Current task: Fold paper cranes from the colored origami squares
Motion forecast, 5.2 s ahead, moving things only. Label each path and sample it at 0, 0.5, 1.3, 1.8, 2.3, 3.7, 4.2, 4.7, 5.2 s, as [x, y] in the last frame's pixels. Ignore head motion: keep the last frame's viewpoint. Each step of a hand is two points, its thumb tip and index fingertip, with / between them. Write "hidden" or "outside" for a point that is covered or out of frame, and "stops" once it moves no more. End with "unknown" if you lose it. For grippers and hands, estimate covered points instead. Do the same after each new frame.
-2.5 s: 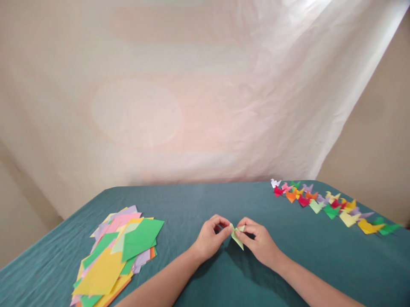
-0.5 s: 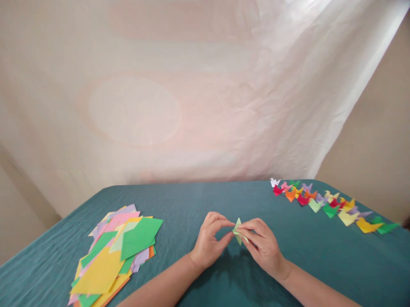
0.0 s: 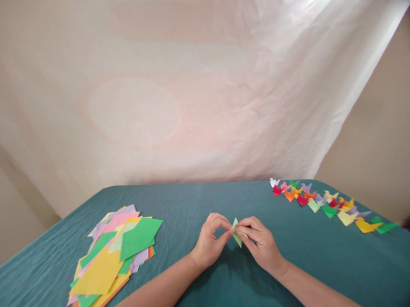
left hand: [233, 231]/[233, 233] [233, 230]/[231, 231] [231, 230]/[230, 234] [231, 231]/[229, 231] [229, 231]/[228, 234] [228, 234]/[229, 236] [229, 235]/[230, 234] [221, 236]/[230, 229] [229, 235]/[229, 233]
right hand: [241, 234]/[233, 233] [238, 231]/[236, 238] [237, 230]/[236, 239] [236, 229]/[236, 235] [236, 227]/[236, 235] [235, 234]/[234, 237] [235, 236]/[233, 235] [240, 235]/[232, 228] [238, 233]/[232, 226]

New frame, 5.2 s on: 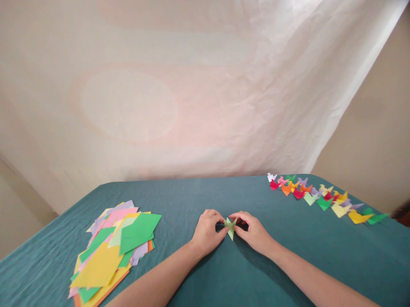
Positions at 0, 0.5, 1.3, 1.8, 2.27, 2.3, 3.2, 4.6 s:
pale green paper crane: [231, 228] [230, 228] [230, 227] [229, 226] [229, 227] [229, 227] [230, 227] [233, 213]
left hand: [227, 228]/[227, 227] [228, 228]/[229, 227] [229, 226]/[229, 227] [227, 225]/[227, 227] [226, 226]/[225, 228] [225, 227]/[225, 228] [218, 227]/[225, 223] [216, 224]/[224, 222]
right hand: [235, 226]/[229, 220] [234, 226]/[228, 220] [233, 226]/[227, 220] [233, 226]/[228, 223] [234, 226]/[230, 225] [235, 226]/[230, 225] [235, 227]/[229, 224] [239, 209]/[236, 209]

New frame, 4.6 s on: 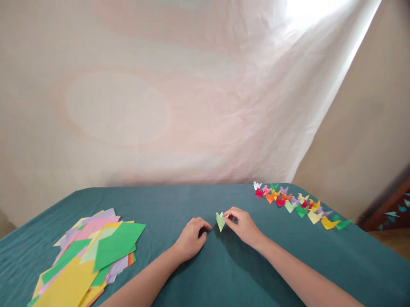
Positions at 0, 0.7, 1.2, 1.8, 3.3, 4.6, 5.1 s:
pale green paper crane: [220, 222] [248, 186] [249, 188] stops
left hand: [203, 234]/[212, 231] [203, 232]/[211, 230] [203, 232]/[211, 230] [203, 231]/[211, 230] [106, 234]/[106, 235] [111, 228]/[104, 231] [111, 229]/[106, 230]
right hand: [227, 218]/[223, 218] [252, 182]/[254, 180] [252, 185]/[253, 186] [247, 180]/[245, 178] [218, 263]/[206, 263] [219, 261]/[208, 259] [219, 260]/[208, 257]

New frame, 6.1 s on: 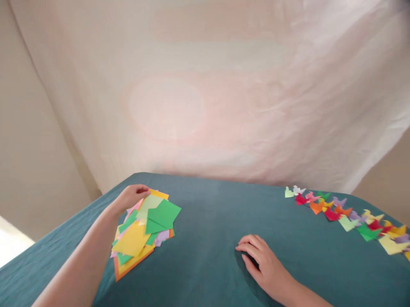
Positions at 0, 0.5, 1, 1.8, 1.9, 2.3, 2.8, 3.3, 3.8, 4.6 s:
green origami square: [165, 213] [165, 213] [165, 215] [183, 201] [191, 204] [231, 234] [234, 242] [235, 240] [237, 238] [235, 235]
left hand: [153, 193]/[152, 193] [152, 203]/[152, 201] [167, 209]/[163, 201] [182, 194]/[178, 189] [190, 196]/[188, 191] [228, 221]/[227, 216] [230, 233]/[233, 229] [244, 259]/[241, 254] [233, 242]/[235, 236] [245, 275]/[241, 241]
right hand: [247, 256]/[237, 253] [246, 256]/[236, 253] [247, 256]/[236, 252] [249, 254]/[238, 248] [250, 254]/[238, 246] [254, 249]/[242, 233] [246, 253]/[235, 250] [244, 257]/[235, 254] [242, 239]/[245, 248] [240, 234]/[241, 236]

